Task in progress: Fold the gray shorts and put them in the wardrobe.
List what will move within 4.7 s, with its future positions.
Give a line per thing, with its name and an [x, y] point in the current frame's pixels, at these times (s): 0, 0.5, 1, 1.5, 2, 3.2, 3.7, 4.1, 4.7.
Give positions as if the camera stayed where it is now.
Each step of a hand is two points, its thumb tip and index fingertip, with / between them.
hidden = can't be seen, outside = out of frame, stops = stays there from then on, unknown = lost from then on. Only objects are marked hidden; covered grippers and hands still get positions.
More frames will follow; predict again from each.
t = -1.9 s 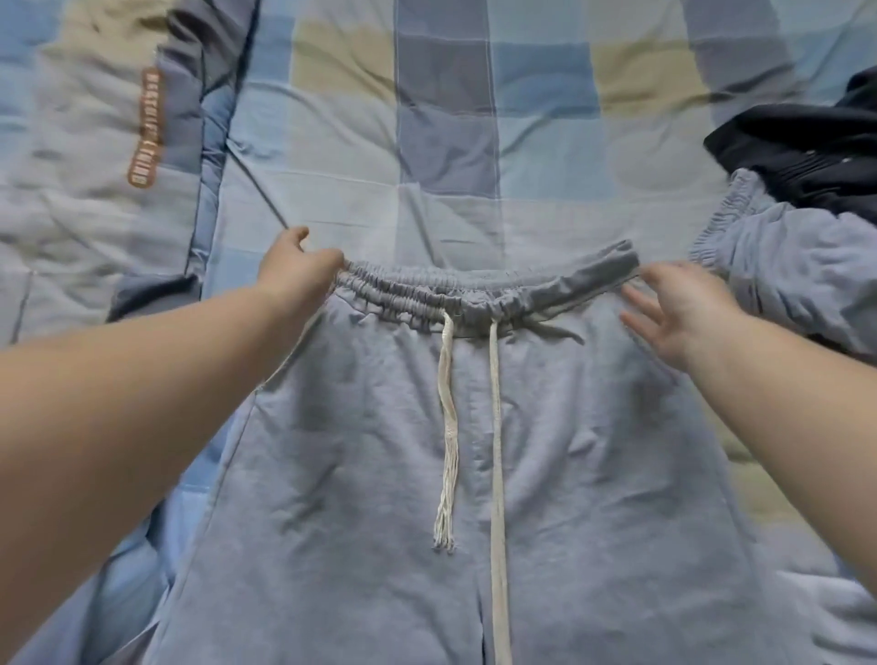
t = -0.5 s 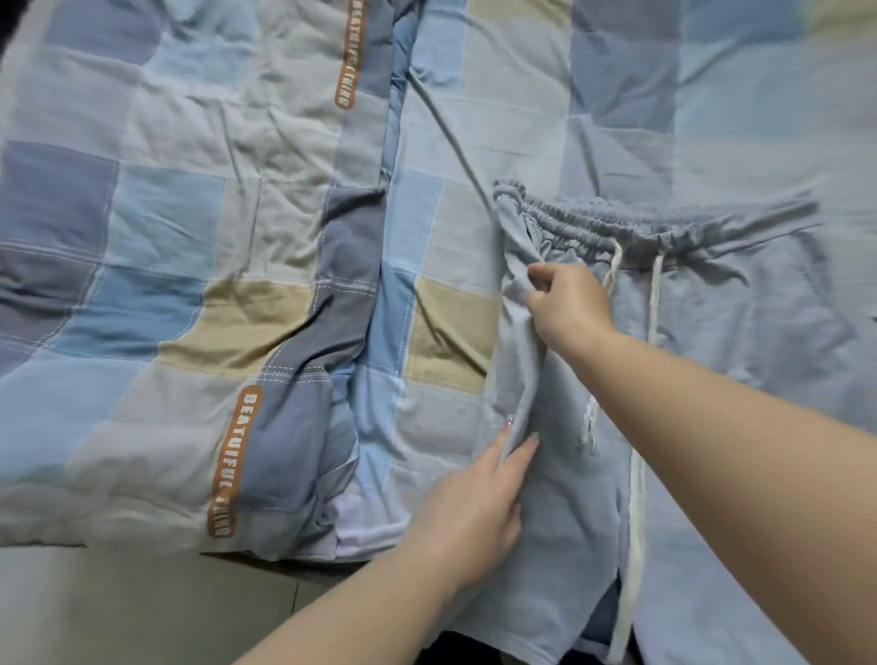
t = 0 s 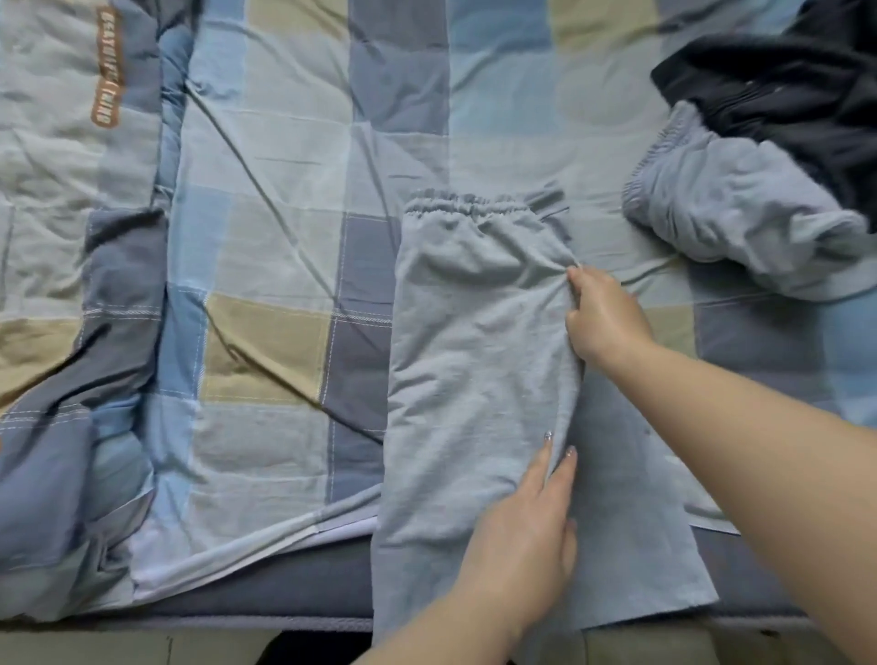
gray shorts with white drawstring: [493, 411] [545, 393] [555, 385] [563, 402] [555, 404] [564, 409] [579, 390] [559, 319] [534, 294]
left hand: [573, 523]/[574, 447] [685, 482]/[677, 417] [618, 528]/[613, 472] [594, 595]/[596, 589] [498, 595]/[462, 585] [501, 578]/[492, 572] [466, 471]/[420, 455] [435, 283]/[447, 288] [410, 240]/[388, 244]
right hand: [579, 304]/[571, 264] [649, 318]/[654, 262] [679, 486]/[681, 498] [691, 577]/[676, 564] [682, 578]/[689, 565] [686, 562]/[696, 561] [713, 449]/[716, 453] [673, 250]/[665, 243] [624, 242]/[630, 231]

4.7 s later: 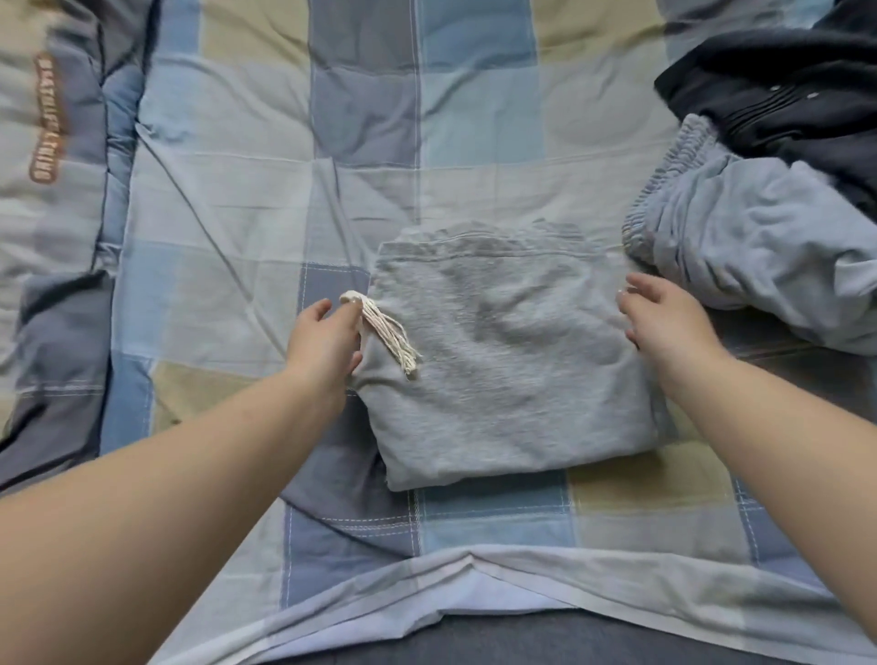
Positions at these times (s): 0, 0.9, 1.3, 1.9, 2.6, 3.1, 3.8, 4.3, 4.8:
gray shorts with white drawstring: [507, 357] [520, 407] outside hidden hidden hidden hidden hidden hidden
left hand: [358, 301]/[339, 301] [455, 374]/[433, 357] [503, 639]/[455, 527] unknown
right hand: [613, 292]/[622, 275] [598, 405]/[608, 392] outside unknown

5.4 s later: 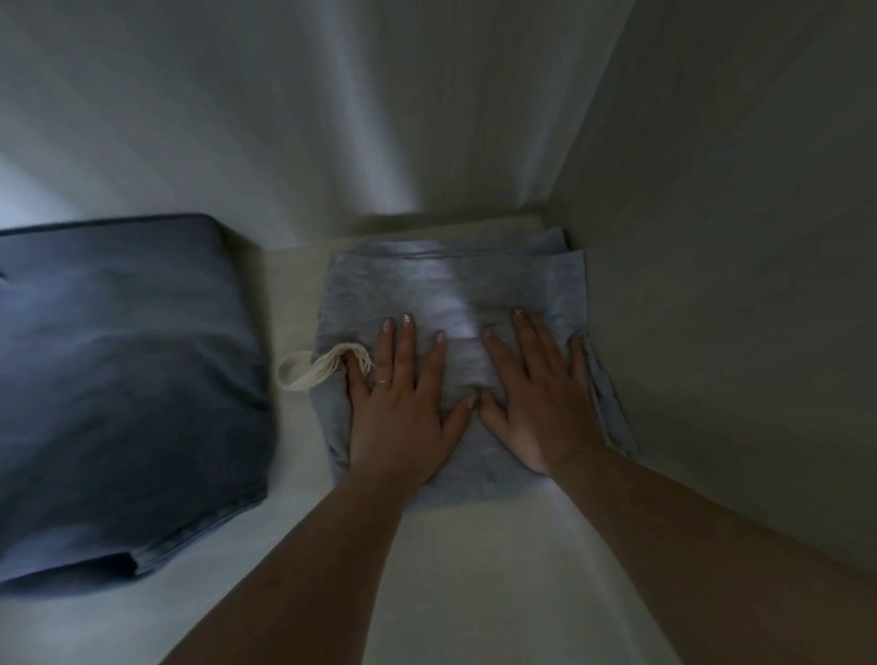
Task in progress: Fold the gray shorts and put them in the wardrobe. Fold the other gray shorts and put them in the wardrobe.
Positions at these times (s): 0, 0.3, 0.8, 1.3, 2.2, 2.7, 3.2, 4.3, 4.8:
gray shorts with white drawstring: [459, 363] [457, 321] [459, 308] [471, 301] [471, 301] hidden hidden hidden hidden
left hand: [467, 393]/[434, 338] [465, 350]/[432, 297] [464, 338]/[434, 286] [292, 634]/[274, 599] unknown
right hand: [479, 393]/[493, 335] [477, 350]/[489, 295] [476, 330]/[487, 271] [402, 512]/[384, 472] unknown

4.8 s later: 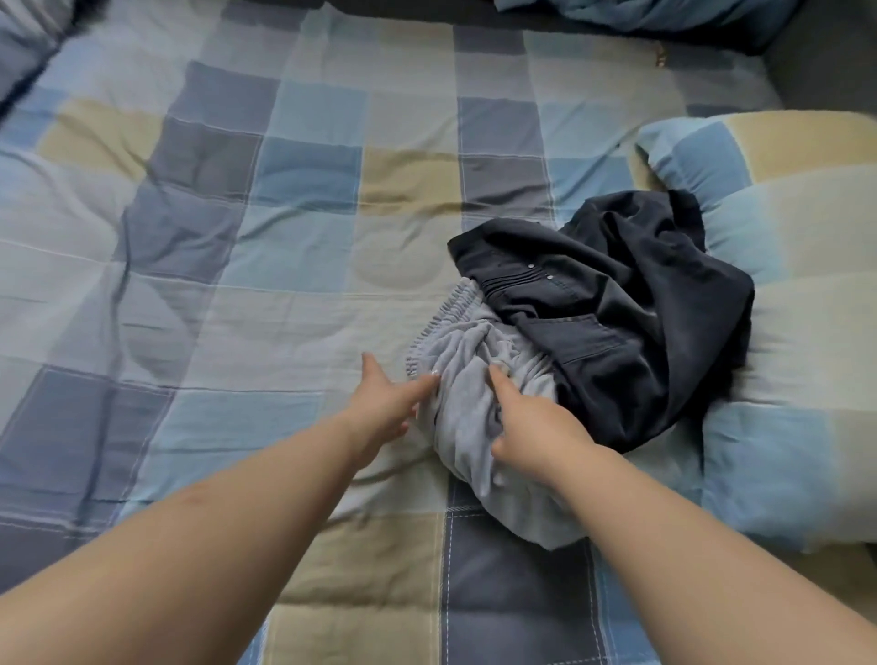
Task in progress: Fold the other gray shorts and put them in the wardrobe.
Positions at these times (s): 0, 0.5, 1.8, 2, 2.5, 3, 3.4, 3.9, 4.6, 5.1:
gray shorts with gray drawstring: [480, 404] [500, 478] hidden hidden hidden hidden hidden outside [28, 547] [9, 549]
left hand: [440, 373]/[375, 350] [441, 493]/[429, 486] unknown
right hand: [500, 429]/[490, 355] [452, 382]/[501, 337] unknown

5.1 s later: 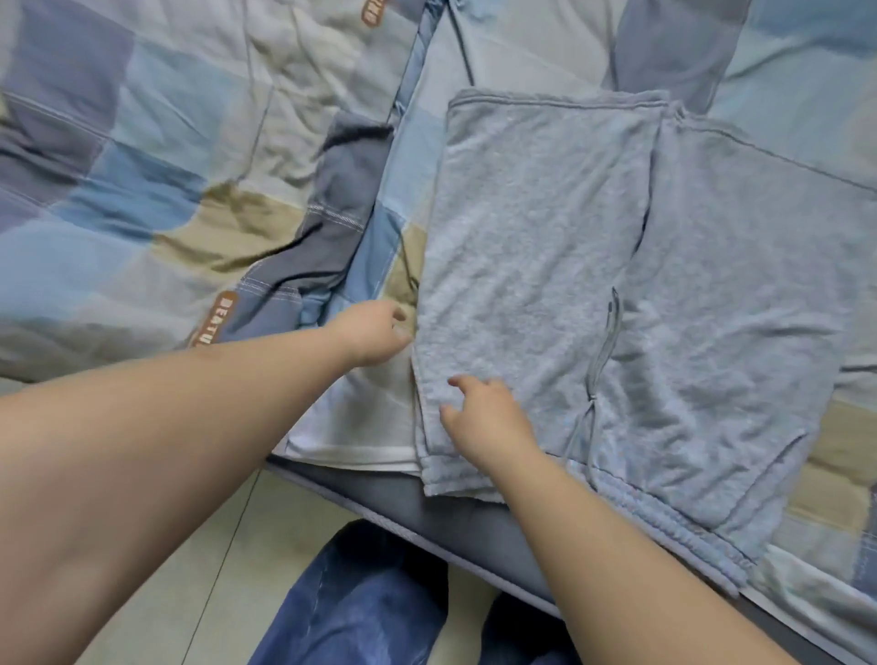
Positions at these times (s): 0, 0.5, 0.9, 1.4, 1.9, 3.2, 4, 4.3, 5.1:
gray shorts with gray drawstring: [630, 329] [594, 316] [636, 317] [679, 351] [689, 362] [758, 354] [756, 408] [755, 338] [725, 286]
left hand: [408, 331]/[401, 315] [441, 224]/[418, 205] [510, 187]/[515, 161] [653, 188]/[656, 155] [871, 239]/outside [635, 444]/[587, 438] [674, 462]/[671, 430] [706, 318]/[755, 314] [746, 301]/[775, 235]
right hand: [447, 399]/[452, 369] [405, 381]/[428, 366] [477, 411]/[462, 370] [551, 338]/[567, 325] [755, 447]/[797, 393] [741, 509]/[743, 504] [833, 528]/[816, 525] outside [760, 311]/[795, 255]

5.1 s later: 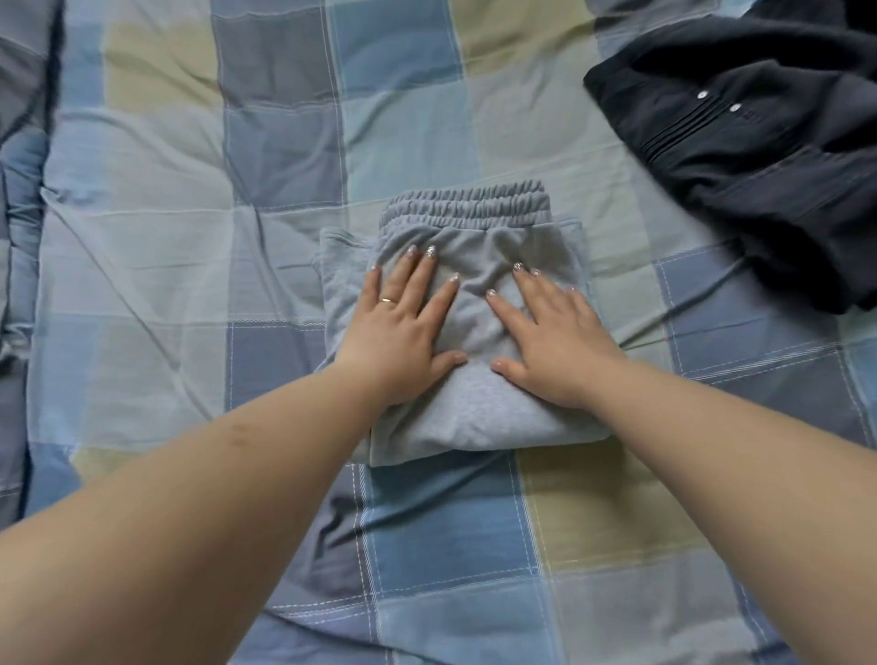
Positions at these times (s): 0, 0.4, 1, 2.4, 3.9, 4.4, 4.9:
gray shorts with gray drawstring: [466, 329] [467, 339] [474, 355] hidden hidden hidden hidden
left hand: [466, 350]/[455, 271] [439, 357]/[423, 290] [409, 324]/[397, 334] unknown
right hand: [486, 352]/[487, 279] [501, 355]/[505, 285] [548, 325]/[554, 326] unknown

